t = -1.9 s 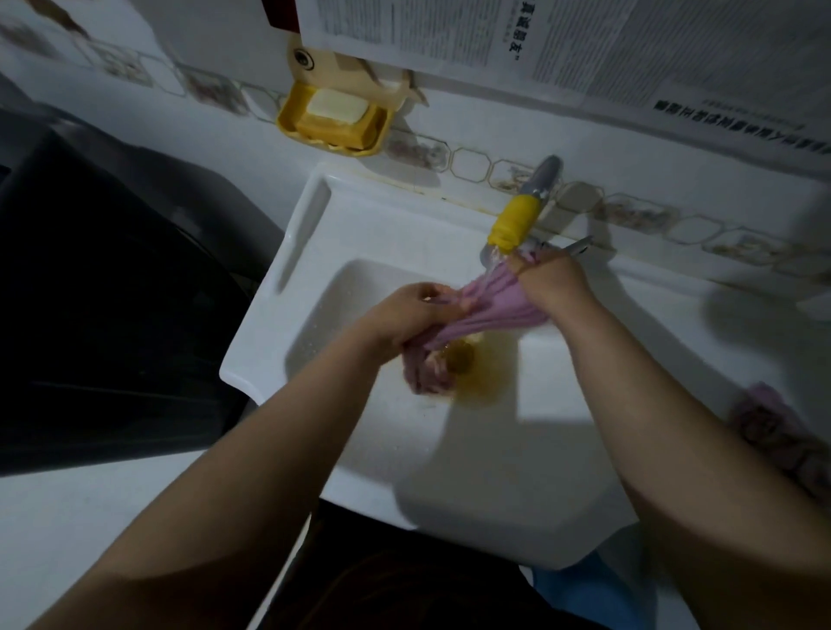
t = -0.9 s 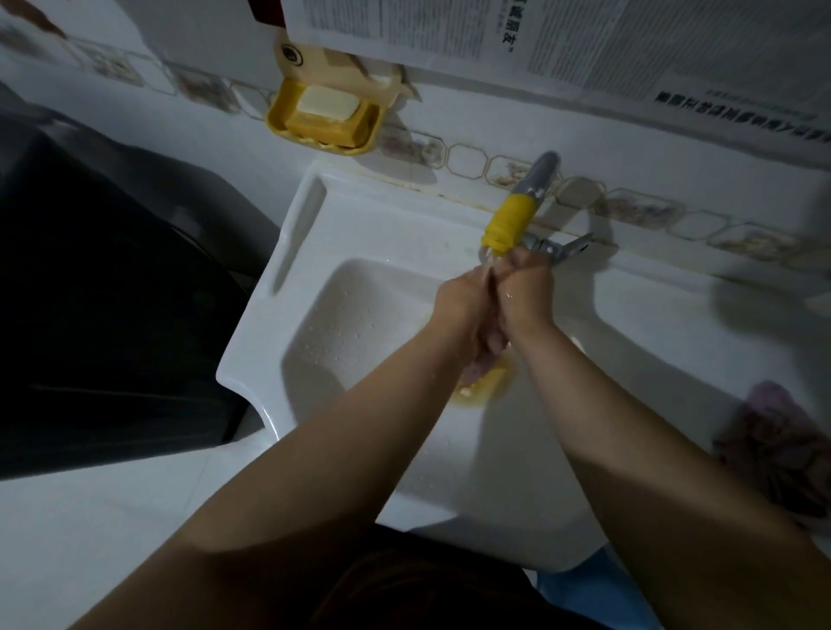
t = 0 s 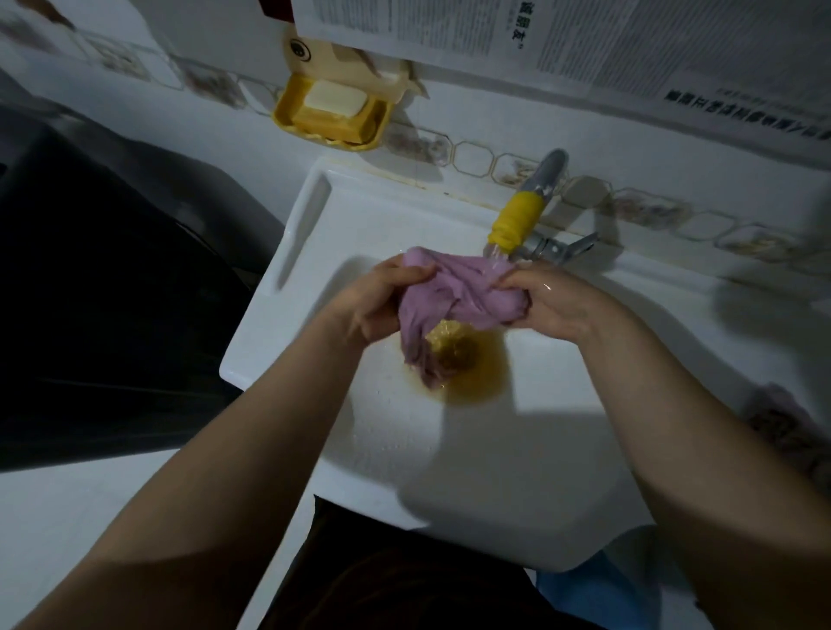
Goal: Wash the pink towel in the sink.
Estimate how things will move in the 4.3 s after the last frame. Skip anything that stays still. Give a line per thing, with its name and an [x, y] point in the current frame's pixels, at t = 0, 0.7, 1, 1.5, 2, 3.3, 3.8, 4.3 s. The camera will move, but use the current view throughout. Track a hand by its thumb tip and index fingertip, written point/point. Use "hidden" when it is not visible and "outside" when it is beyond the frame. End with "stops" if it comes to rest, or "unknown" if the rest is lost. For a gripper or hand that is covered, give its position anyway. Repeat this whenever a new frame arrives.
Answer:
pink towel: [457, 292] [470, 346] [470, 336] [457, 309] [414, 352] [461, 309] [461, 366] [477, 339]
left hand: [435, 274]/[450, 273] [457, 242]/[472, 263] [473, 244]/[488, 284] [426, 277]/[417, 308] [410, 313]/[420, 316] [427, 282]/[434, 301] [454, 269]/[462, 284] [470, 269]/[499, 322]
right hand: [486, 285]/[476, 278] [465, 242]/[460, 268] [473, 234]/[469, 266] [478, 268]/[454, 274] [447, 370]/[452, 363] [484, 305]/[482, 317] [460, 259]/[457, 311] [482, 248]/[484, 280]

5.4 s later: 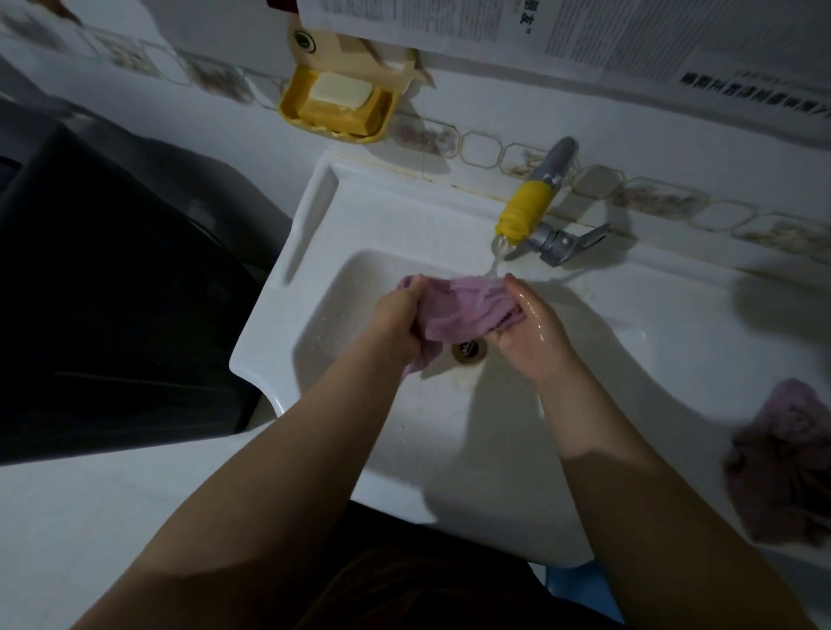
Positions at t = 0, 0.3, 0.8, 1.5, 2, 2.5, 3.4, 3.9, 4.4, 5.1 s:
pink towel: [461, 309] [469, 302] [467, 309] [440, 305] [444, 308] [462, 309] [468, 317] [456, 301] [465, 301] [490, 298]
left hand: [427, 281]/[438, 286] [455, 290]/[482, 292] [455, 292]/[475, 305] [407, 259]/[406, 262] [381, 256]/[401, 267] [418, 262]/[431, 283] [447, 263]/[479, 285] [422, 293]/[444, 315] [441, 301]/[455, 322] [475, 280]/[479, 274]
right hand: [500, 275]/[472, 285] [458, 258]/[458, 237] [476, 229]/[479, 250] [487, 315]/[486, 325] [498, 295]/[485, 301] [511, 269]/[479, 282] [463, 259]/[444, 266] [465, 248]/[465, 242] [488, 238]/[486, 250] [515, 289]/[503, 274]

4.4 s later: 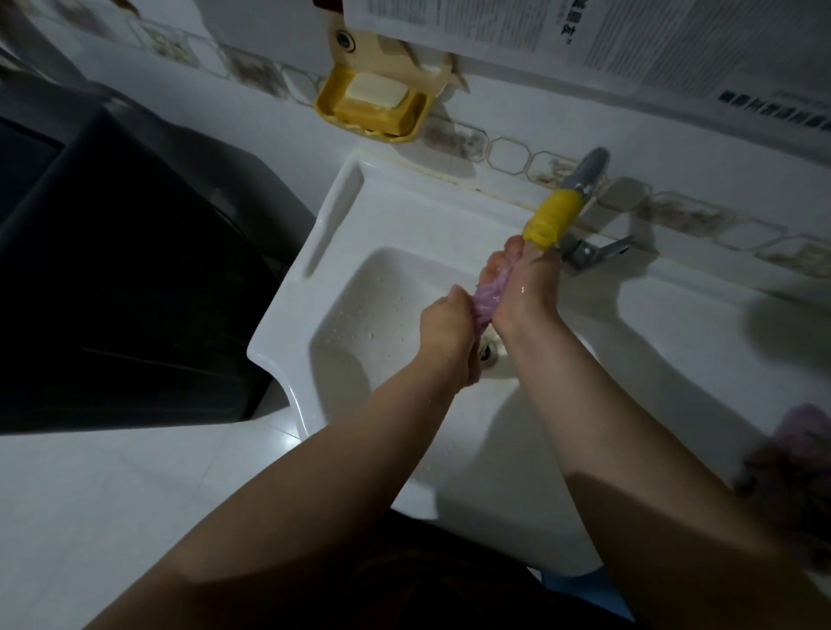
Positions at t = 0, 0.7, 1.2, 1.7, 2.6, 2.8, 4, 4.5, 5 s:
pink towel: [484, 304] [510, 302] [464, 300] [499, 316] [491, 303] [498, 323] [481, 302] [489, 290] [489, 259]
left hand: [460, 303]/[474, 324] [497, 284]/[501, 278] [466, 255]/[482, 275] [508, 259]/[509, 296] [504, 303]/[481, 295] [500, 315]/[491, 292] [455, 197]/[450, 223] [425, 314]/[442, 310] [505, 278]/[510, 306]
right hand: [511, 243]/[510, 255] [536, 295]/[524, 280] [464, 252]/[469, 297] [507, 234]/[502, 260] [482, 311]/[489, 280] [478, 323]/[491, 276] [468, 362]/[481, 325] [506, 272]/[503, 275] [479, 249]/[475, 258]

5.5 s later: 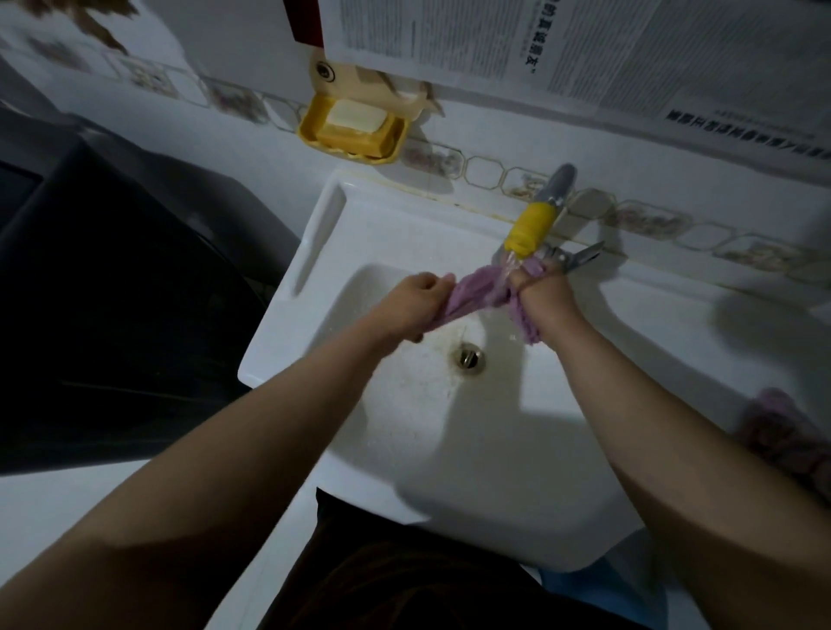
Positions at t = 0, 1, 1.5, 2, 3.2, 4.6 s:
pink towel: [480, 288] [484, 285] [480, 301] [499, 283] [467, 273] [504, 302]
left hand: [450, 274]/[451, 301] [465, 283]/[489, 301] [482, 251]/[495, 315] [484, 270]/[470, 312] unknown
right hand: [503, 252]/[509, 260] [508, 256]/[524, 236] [488, 227]/[476, 265] [536, 251]/[502, 266] [458, 276]/[448, 261] [545, 228]/[505, 253]

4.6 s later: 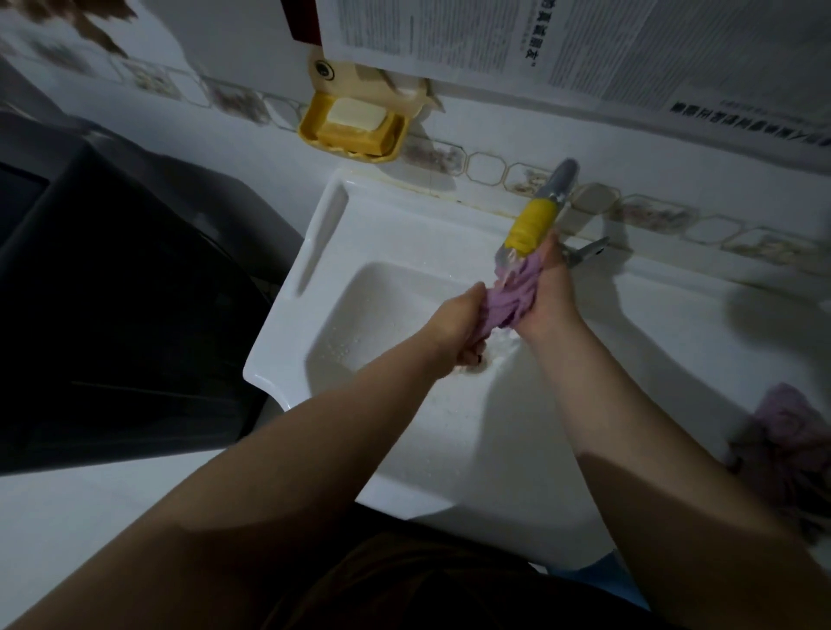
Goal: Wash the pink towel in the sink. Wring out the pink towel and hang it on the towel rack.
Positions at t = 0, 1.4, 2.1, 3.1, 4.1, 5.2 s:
pink towel: [506, 299] [457, 338] [377, 294] [405, 305] [412, 356] [435, 314]
left hand: [478, 286]/[483, 316] [380, 353]/[378, 330] [393, 270]/[417, 286] [422, 284]/[397, 274] [447, 351]/[458, 389] [462, 289]/[469, 264]
right hand: [547, 224]/[507, 250] [514, 348]/[512, 359] [380, 339]/[384, 316] [373, 334]/[407, 348] [437, 278]/[439, 267] [393, 338]/[425, 353]

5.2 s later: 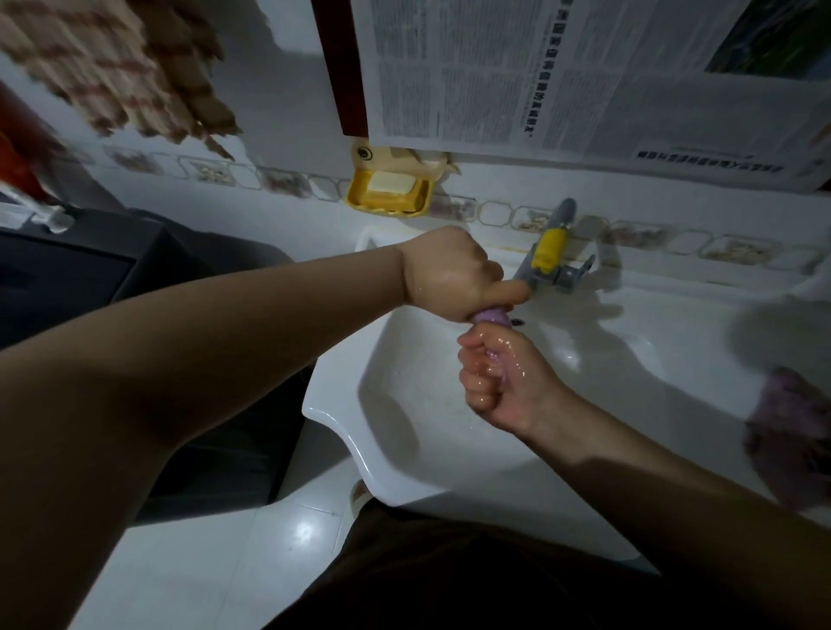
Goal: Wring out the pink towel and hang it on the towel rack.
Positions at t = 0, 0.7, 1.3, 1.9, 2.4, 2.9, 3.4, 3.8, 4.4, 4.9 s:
pink towel: [491, 320] [501, 316] [483, 364] [434, 315] [448, 311] [422, 302] [300, 249] [81, 224] outside outside
left hand: [508, 299]/[513, 279] [496, 343]/[487, 347] [507, 411]/[500, 399] [449, 307]/[464, 263] [450, 282]/[458, 261] [401, 268]/[398, 296] [210, 149]/[260, 189] [25, 102]/[61, 134] outside outside
right hand: [459, 344]/[490, 349] [523, 348]/[547, 277] [508, 345]/[491, 325] [408, 332]/[422, 336] [417, 313]/[432, 342] [455, 288]/[456, 257] [324, 127]/[288, 136] [27, 94]/[40, 82] outside outside

